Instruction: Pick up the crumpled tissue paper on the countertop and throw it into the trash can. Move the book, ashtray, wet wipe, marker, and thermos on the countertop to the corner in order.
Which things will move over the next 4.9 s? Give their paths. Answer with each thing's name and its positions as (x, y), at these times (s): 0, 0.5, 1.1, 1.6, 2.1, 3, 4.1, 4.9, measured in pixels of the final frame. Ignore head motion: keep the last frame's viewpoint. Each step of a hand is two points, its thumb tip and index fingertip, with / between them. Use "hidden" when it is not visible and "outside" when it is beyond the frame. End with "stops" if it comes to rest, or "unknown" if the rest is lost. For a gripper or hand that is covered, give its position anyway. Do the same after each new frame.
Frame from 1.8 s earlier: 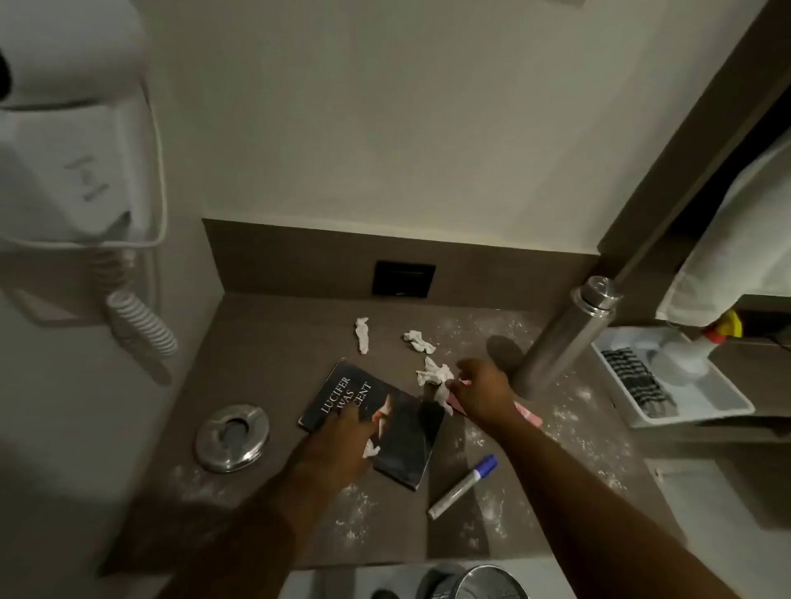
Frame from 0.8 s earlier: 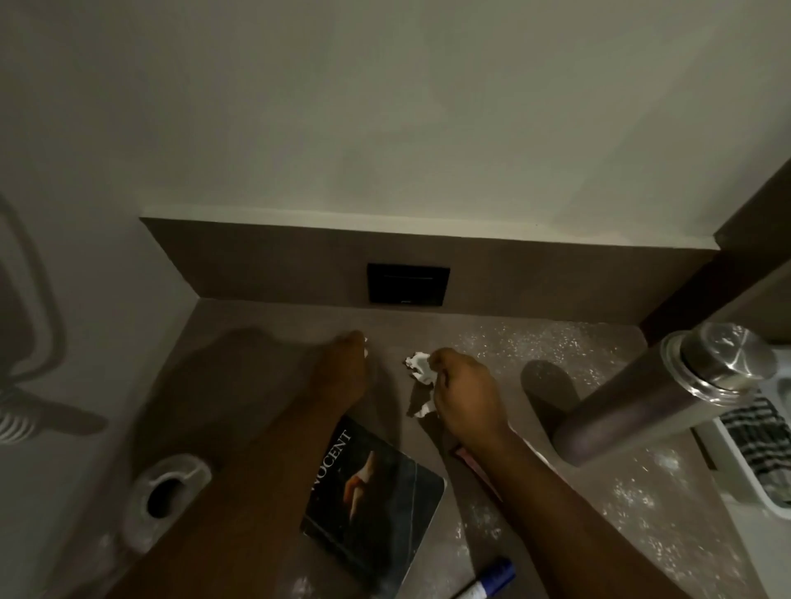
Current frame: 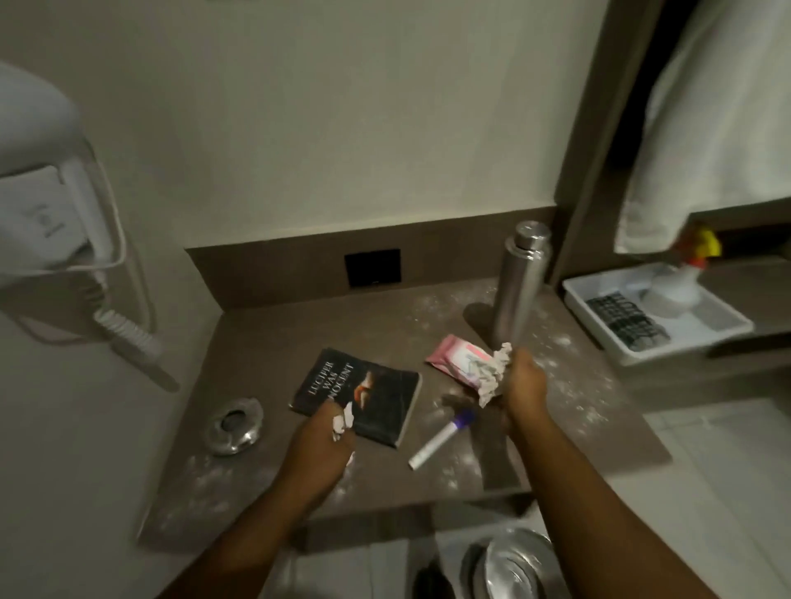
crumpled white tissue: (493, 373) outside hidden hidden hidden hidden hidden hidden
crumpled white tissue: (342, 421) outside hidden hidden hidden hidden hidden hidden
black paperback book: (360, 394) (360, 394) (360, 394) (360, 394) (360, 394) (354, 391) (241, 334) (238, 337)
round steel ashtray: (234, 425) (234, 425) (234, 425) (234, 425) (234, 425) (234, 425) (234, 425) (279, 356)
left hand: (354, 417)/(347, 436) outside (523, 567)/(528, 591) (511, 570)/outside (400, 487)/(404, 509) (359, 391)/(346, 388) (231, 349)/(227, 340) (263, 349)/(268, 347)
right hand: (513, 350)/(491, 362) (650, 574)/(639, 592) (562, 563)/(545, 576) (601, 567)/(563, 583) (532, 444)/(515, 486) (379, 378)/(392, 378) (262, 343)/(254, 349) (293, 350)/(299, 354)

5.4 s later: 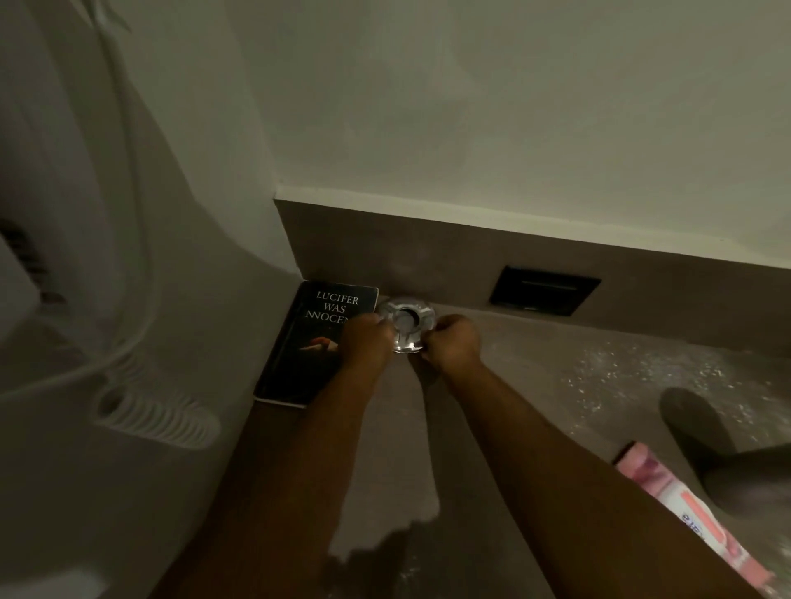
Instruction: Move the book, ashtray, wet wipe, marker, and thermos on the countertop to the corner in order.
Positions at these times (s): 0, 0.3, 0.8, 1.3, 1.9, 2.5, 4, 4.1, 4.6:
pink wet wipe pack: (690, 513) (690, 513) (662, 518) (552, 410) (318, 317) (309, 325) stops
white marker with blue cap: outside outside outside outside outside outside (344, 328) (344, 327) (387, 350)
left hand: (390, 325)/(397, 336) (412, 370)/(421, 372) (654, 563)/(662, 568) (557, 426)/(561, 425) (305, 327)/(303, 321) (562, 578)/(543, 575) (328, 366)/(332, 370) (338, 372)/(337, 371) (581, 467)/(578, 452)
right hand: (424, 345)/(425, 342) (479, 348)/(481, 346) (704, 522)/(698, 507) (583, 418)/(573, 422) (330, 347)/(316, 344) (579, 470)/(594, 490) (359, 328)/(359, 331) (368, 330)/(361, 336) (684, 454)/(676, 479)

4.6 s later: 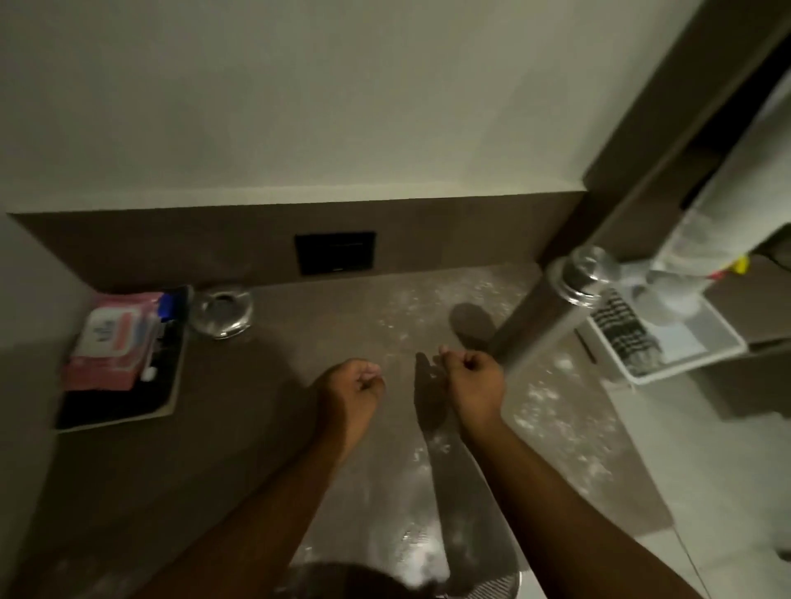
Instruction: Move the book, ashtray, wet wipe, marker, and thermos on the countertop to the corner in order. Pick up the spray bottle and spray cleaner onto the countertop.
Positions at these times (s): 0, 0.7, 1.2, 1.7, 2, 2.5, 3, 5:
steel thermos: (551, 312) (470, 293) (170, 316) (139, 314) (149, 319) (161, 338) stops
spray bottle with yellow nozzle: (677, 294) (677, 294) (677, 294) (677, 294) (677, 294) (677, 294) (677, 294) (486, 589)
left hand: (382, 384)/(380, 374) (486, 341)/(458, 295) (222, 338)/(175, 303) (193, 360)/(169, 320) (188, 387)/(150, 346) (469, 506)/(454, 475) (690, 447)/(681, 428) outside
right hand: (446, 348)/(444, 368) (446, 274)/(479, 238) (105, 317)/(152, 259) (73, 324)/(132, 258) (140, 323)/(201, 263) (595, 474)/(602, 451) outside/(785, 428) outside

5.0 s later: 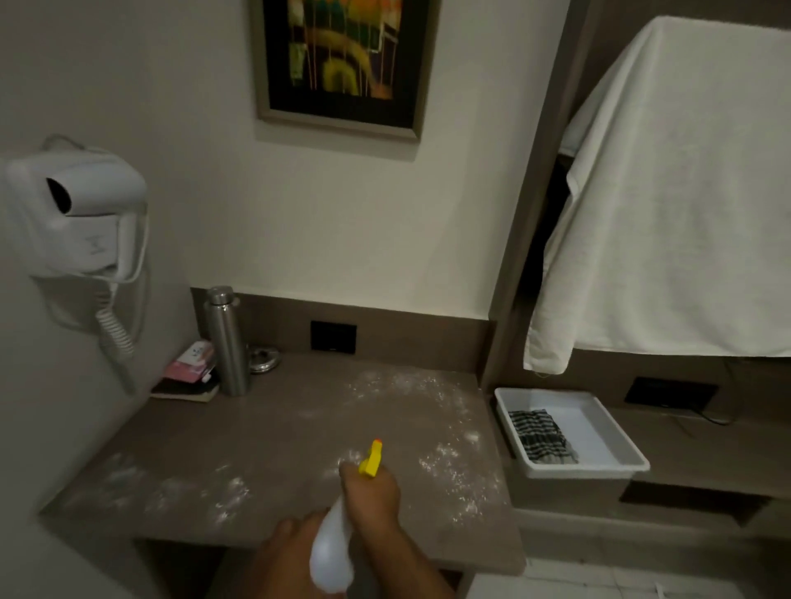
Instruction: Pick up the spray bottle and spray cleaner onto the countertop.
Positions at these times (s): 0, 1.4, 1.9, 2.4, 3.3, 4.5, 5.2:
spray bottle with yellow nozzle: (342, 525) outside outside outside (447, 576) (587, 406) (585, 412)
left hand: (350, 561)/(323, 486) outside outside outside outside/(433, 542) (539, 434)/(531, 440) (534, 410)/(537, 417)
right hand: (342, 466)/(343, 485) (313, 559)/(313, 571) outside (176, 598)/outside (433, 502)/(450, 526) (592, 386)/(606, 390) (562, 418)/(560, 419)

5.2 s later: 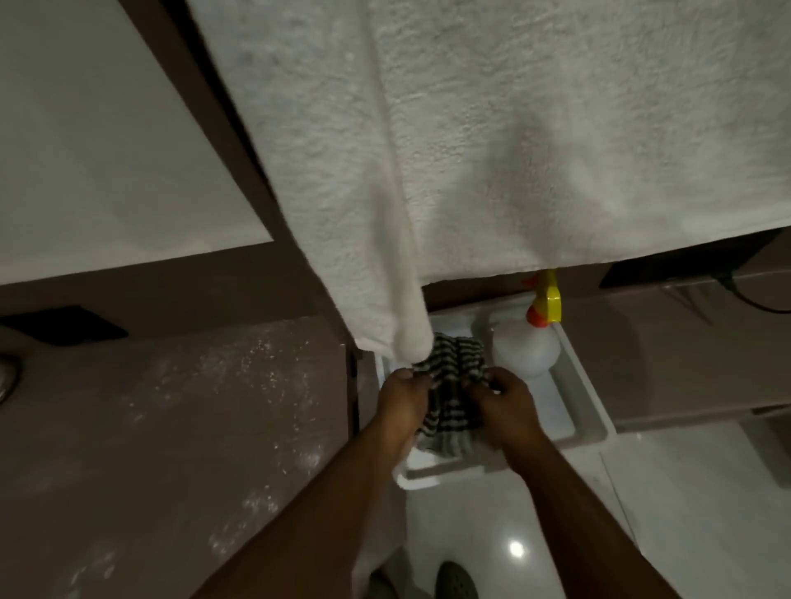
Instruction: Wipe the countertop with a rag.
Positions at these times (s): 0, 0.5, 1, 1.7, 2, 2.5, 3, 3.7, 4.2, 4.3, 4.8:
black and white checked rag: (451, 393) (154, 498) (41, 555) outside (127, 562) (274, 551) (236, 489) (147, 402) (195, 375) (129, 390) (257, 374)
left hand: (423, 374)/(434, 377) (94, 490)/(122, 480) outside (0, 513)/(15, 477) outside/(11, 476) (14, 521)/(22, 491) (11, 521)/(25, 491) (19, 516)/(30, 487) stops
right hand: (468, 383)/(468, 382) (170, 485)/(180, 457) outside/(77, 476) outside/(242, 564) (74, 551)/(125, 493) (260, 503)/(315, 468) (202, 467)/(257, 415) (90, 414)/(111, 373) (158, 363)/(204, 339) (68, 398)/(111, 357) (221, 368)/(258, 328)

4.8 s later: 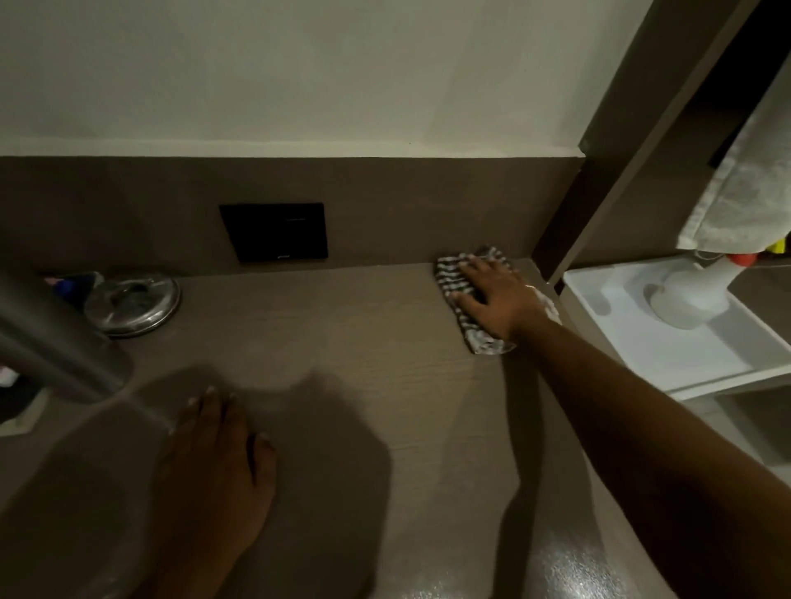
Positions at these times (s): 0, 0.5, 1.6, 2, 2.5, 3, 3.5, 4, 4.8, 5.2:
black and white checked rag: (491, 299) (411, 383) (516, 543) (473, 445) (495, 288) (488, 301) (437, 412) (449, 478) outside outside
left hand: (260, 441)/(231, 419) (262, 443)/(227, 422) (259, 445)/(227, 420) (263, 439)/(231, 421) (260, 437)/(230, 407) (260, 437)/(227, 407) (263, 436)/(228, 407) (313, 438)/(299, 389) outside outside
right hand: (452, 292)/(464, 263) (372, 398)/(374, 341) (468, 576)/(466, 484) (419, 448)/(438, 384) (463, 267)/(502, 263) (455, 299)/(459, 266) (382, 406)/(412, 351) (579, 460)/(582, 420) (440, 517)/(464, 483) (420, 515)/(455, 467)

